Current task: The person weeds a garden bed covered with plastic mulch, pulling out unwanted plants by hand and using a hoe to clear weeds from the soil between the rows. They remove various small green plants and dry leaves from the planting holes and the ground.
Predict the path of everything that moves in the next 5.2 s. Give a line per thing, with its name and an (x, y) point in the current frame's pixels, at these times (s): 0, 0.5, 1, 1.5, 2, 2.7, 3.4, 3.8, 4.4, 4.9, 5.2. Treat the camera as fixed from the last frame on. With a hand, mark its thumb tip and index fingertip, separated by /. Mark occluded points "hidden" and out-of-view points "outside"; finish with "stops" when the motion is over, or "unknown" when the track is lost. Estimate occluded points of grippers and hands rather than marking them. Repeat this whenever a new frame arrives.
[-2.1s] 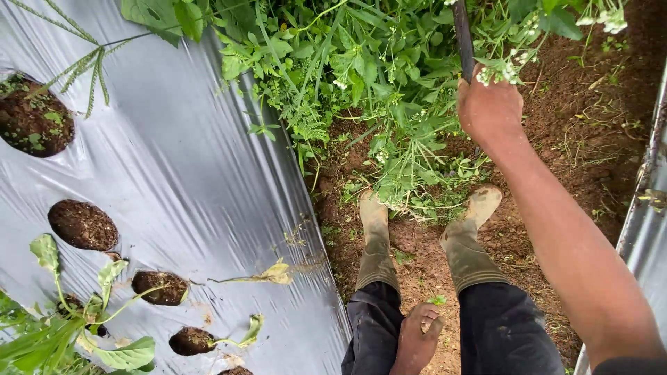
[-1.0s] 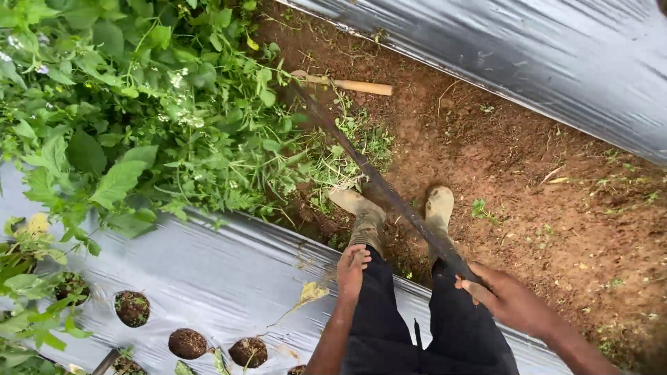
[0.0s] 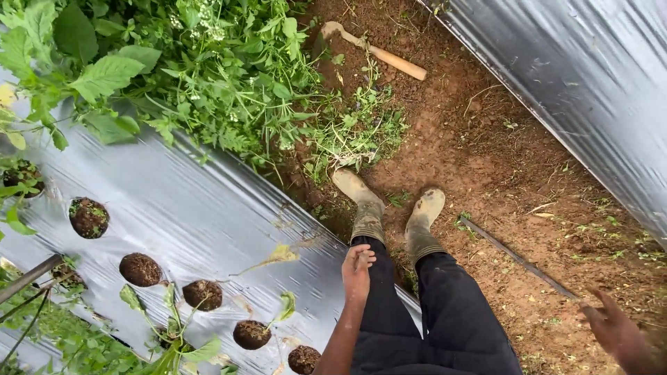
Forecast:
sickle with wooden handle: (370, 49) (370, 49) (370, 49) (371, 45) (363, 21) (361, 31) (324, 29) (330, 20) (338, 53) (333, 59) (329, 20)
bunch of leafy green weeds: hidden hidden hidden hidden (258, 47) (257, 42) (271, 36) (271, 38) (279, 41) (286, 54) (286, 54)
left hand: (365, 249)/(369, 247) (339, 214)/(343, 212) (366, 83)/(357, 64) (272, 65)/(252, 40) (292, 59)/(263, 48) (264, 61)/(251, 45) (278, 48)/(281, 56) (277, 50)/(280, 57) (286, 58)/(283, 60) (290, 59)/(289, 69) (296, 65)/(296, 72)
right hand: (579, 306)/(588, 286) (516, 219)/(521, 204) (383, 53)/(391, 37) (378, 60)/(379, 45) (369, 40)/(370, 32) (367, 47)/(366, 37) (331, 44)/(331, 41) (327, 42)/(326, 38) (342, 63)/(342, 59) (337, 68)/(338, 66) (331, 40)/(330, 38)

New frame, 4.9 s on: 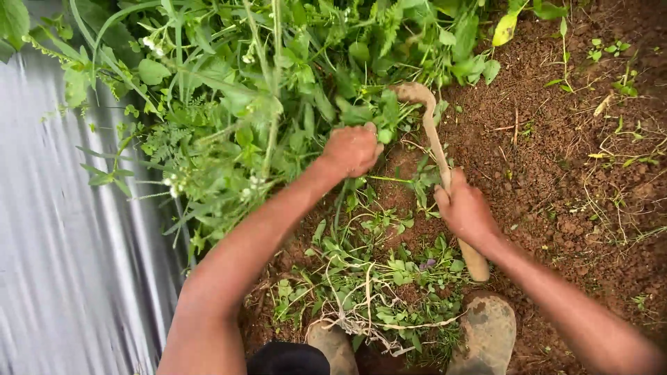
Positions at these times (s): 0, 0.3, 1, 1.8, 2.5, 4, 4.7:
sickle with wooden handle: (445, 172) (510, 119) (503, 179) (491, 258) (532, 190) (506, 286) (493, 260)
bunch of leafy green weeds: (373, 117) (371, 117) (396, 177) (432, 240) (440, 248) (417, 264) (417, 264)
left hand: (376, 127)/(362, 137) (379, 141)/(366, 148) (405, 212)/(401, 199) (438, 262)/(443, 205) (442, 254)/(423, 230) (363, 196)/(391, 186) (387, 233)/(386, 212)
right hand: (445, 189)/(445, 186) (486, 149)/(488, 144) (493, 199)/(494, 194) (488, 273)/(484, 251) (521, 211)/(525, 194) (511, 312)/(505, 273) (488, 275)/(490, 247)

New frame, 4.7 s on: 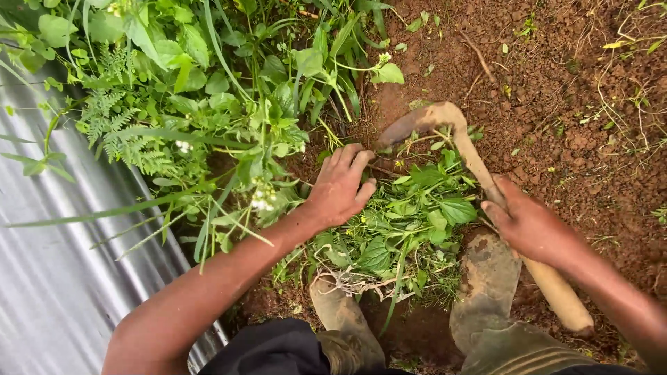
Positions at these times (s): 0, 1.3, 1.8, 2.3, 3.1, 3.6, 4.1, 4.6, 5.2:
sickle with wooden handle: (492, 193) (540, 139) (534, 136) (523, 99) (464, 59) (441, 75) (442, 73) (428, 90) (416, 150)
bunch of long-stemmed green weeds: hidden (289, 66) (289, 66) (285, 50) (286, 68) (273, 83) (274, 95) (277, 101) (281, 110)
left hand: (374, 180)/(372, 157) (232, 102)/(201, 74) (364, 121)/(363, 76) (329, 71)/(320, 36) (339, 91)/(334, 98) (330, 109)/(317, 93) (313, 134)/(313, 112) (316, 141)/(317, 113) (322, 139)/(322, 137)
right hand: (488, 210)/(490, 179) (531, 159)/(537, 137) (526, 157)/(530, 130) (512, 123)/(519, 99) (450, 82)/(453, 61) (432, 102)/(434, 78) (427, 93)/(432, 77) (416, 118)/(419, 104) (419, 165)/(416, 143)

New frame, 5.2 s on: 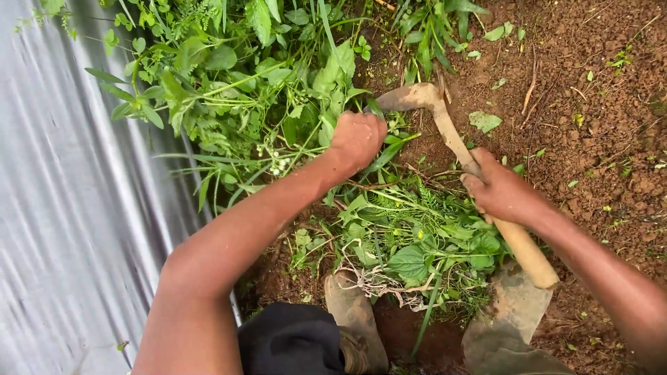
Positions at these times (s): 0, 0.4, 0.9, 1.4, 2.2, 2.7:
sickle with wooden handle: (469, 165) (483, 155) (493, 158) (492, 172) (531, 120) (483, 188)
bunch of long-stemmed green weeds: (336, 99) (338, 101) (340, 104) (337, 110) (343, 137) (343, 132)
left hand: (366, 135)/(366, 134) (362, 142)/(368, 138) (358, 143)/(372, 132) (360, 150)/(371, 139) (389, 179)/(376, 152) (394, 188)/(381, 160)
right hand: (470, 180)/(469, 158) (478, 157)/(484, 148) (480, 172)/(487, 162) (485, 186)/(491, 172) (506, 133)/(520, 125) (479, 210)/(487, 177)

